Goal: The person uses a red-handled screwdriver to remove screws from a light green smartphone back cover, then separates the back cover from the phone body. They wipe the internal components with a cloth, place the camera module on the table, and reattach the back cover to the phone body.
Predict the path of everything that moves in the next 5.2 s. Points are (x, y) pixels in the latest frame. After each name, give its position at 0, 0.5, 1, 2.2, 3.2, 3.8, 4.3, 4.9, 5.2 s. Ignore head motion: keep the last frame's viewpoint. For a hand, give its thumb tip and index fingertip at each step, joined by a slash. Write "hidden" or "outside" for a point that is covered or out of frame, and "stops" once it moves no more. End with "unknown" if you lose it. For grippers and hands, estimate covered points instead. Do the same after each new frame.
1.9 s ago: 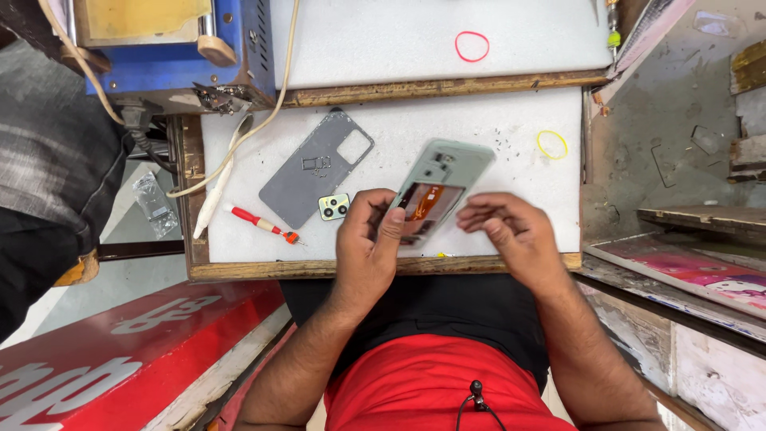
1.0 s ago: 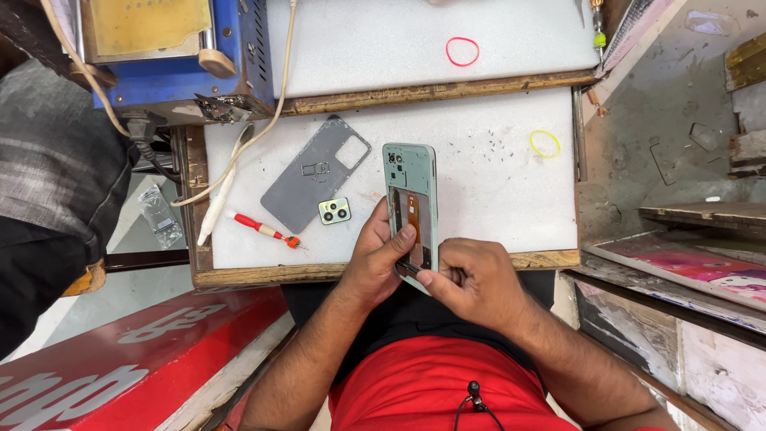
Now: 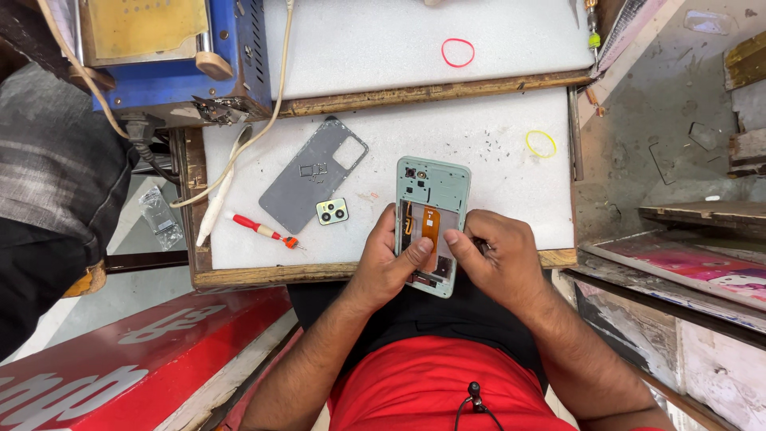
light green smartphone: (431, 225) (436, 222) (446, 223) (414, 240) (441, 243) (462, 241) (465, 248) (487, 222) (482, 210)
left hand: (426, 238)/(426, 217) (431, 238)/(427, 224) (436, 239)/(433, 223) (406, 252)/(395, 236) (423, 258)/(420, 241) (442, 258)/(435, 232) (450, 263)/(444, 237) (458, 232)/(453, 216) (453, 213)/(450, 199)
right hand: (448, 233)/(473, 244) (458, 222)/(470, 232) (465, 215)/(472, 226) (421, 249)/(425, 239) (442, 266)/(449, 243) (494, 243)/(484, 230) (479, 253)/(473, 239) (519, 218)/(506, 212) (488, 211)/(510, 179)

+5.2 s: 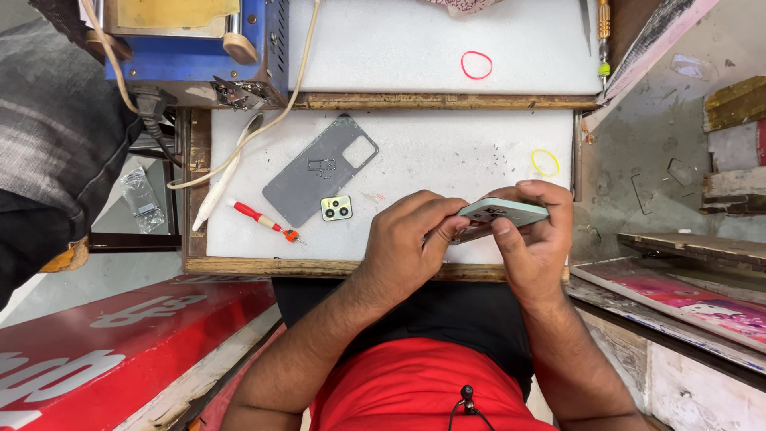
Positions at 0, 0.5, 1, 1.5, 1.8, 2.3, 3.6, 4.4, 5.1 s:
light green smartphone: (491, 218) (481, 213) (473, 209) (481, 199) (459, 204) (443, 214) (426, 212) stops
red-handled screwdriver: (264, 220) (264, 220) (264, 220) (264, 220) (264, 220) (264, 220) (261, 210) (229, 196) (297, 194)
square camera lens module: (336, 208) (336, 208) (336, 208) (336, 208) (336, 208) (336, 208) (336, 208) (272, 198) hidden
left hand: (467, 219)/(464, 205) (458, 216)/(451, 201) (461, 212)/(452, 201) (463, 256)/(433, 189) (440, 268)/(426, 211) (404, 261)/(411, 203) (277, 218)/(280, 209) (274, 213)/(258, 204) (316, 194)/(267, 174)
right hand: (500, 220)/(522, 191) (482, 212)/(515, 187) (475, 218)/(502, 184) (507, 192)/(526, 158) (495, 195)/(499, 160) (498, 207)/(503, 176) (505, 211)/(496, 202) stops

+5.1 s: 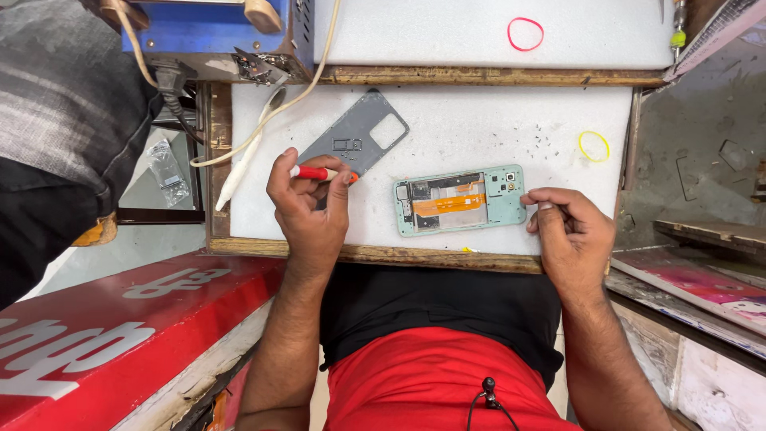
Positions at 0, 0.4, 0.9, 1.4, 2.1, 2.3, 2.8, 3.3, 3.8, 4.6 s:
red-handled screwdriver: (327, 175) (332, 176) (345, 189) (353, 197) (379, 226) (380, 227) (386, 232) (392, 237) (294, 170) (268, 155)
white toothbrush: (249, 151) (249, 151) (249, 151) (249, 151) (249, 151) (249, 151) (249, 151) (249, 151) (249, 151) (260, 127)
left hand: (345, 175)/(295, 152) (349, 174)/(300, 155) (365, 191)/(305, 164) (373, 201)/(322, 174) (404, 241)/(352, 207) (407, 243)/(355, 208) (412, 247)/(363, 215) (417, 250)/(371, 221) (309, 171)/(294, 154) (279, 169)/(257, 146)
right hand: (544, 202)/(535, 194) (547, 204)/(536, 196) (478, 244)/(467, 229) (412, 262)/(400, 239) (420, 250)/(426, 231) (421, 248)/(427, 234) (424, 246)/(431, 240) (424, 246)/(432, 237) (445, 251)/(440, 241) (485, 237)/(480, 223)

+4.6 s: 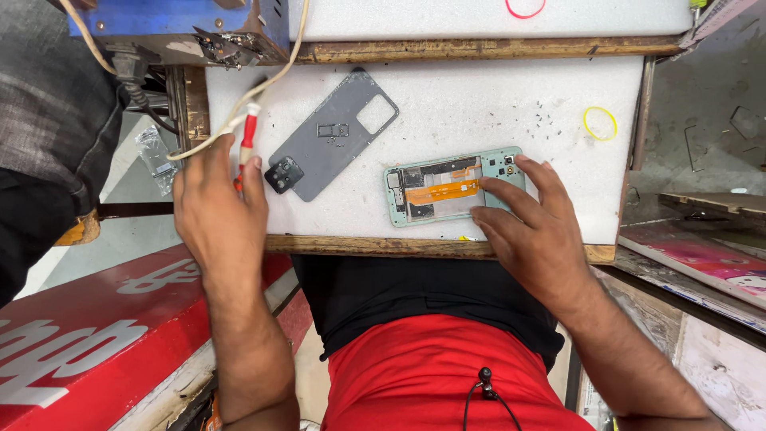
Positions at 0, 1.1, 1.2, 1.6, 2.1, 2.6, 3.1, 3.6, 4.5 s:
light green smartphone: (455, 188) (385, 172) (387, 173) (392, 169) (418, 180) (454, 195) (483, 206) (486, 197) (428, 168)
white toothbrush: (236, 116) (211, 138) stops
left hand: (261, 161)/(235, 138) (407, 174)/(316, 104) (410, 173)/(317, 104) (423, 180)/(333, 105) (455, 207)/(382, 122) (478, 228)/(429, 144) (479, 215)/(462, 159) (518, 210)/(546, 199) (444, 186)/(398, 111)
right hand: (483, 226)/(478, 212) (455, 236)/(436, 201) (453, 235)/(436, 199) (457, 236)/(444, 198) (466, 221)/(462, 183) (494, 204)/(489, 184) (528, 237)/(498, 188) (554, 213)/(537, 187) (488, 226)/(472, 196)

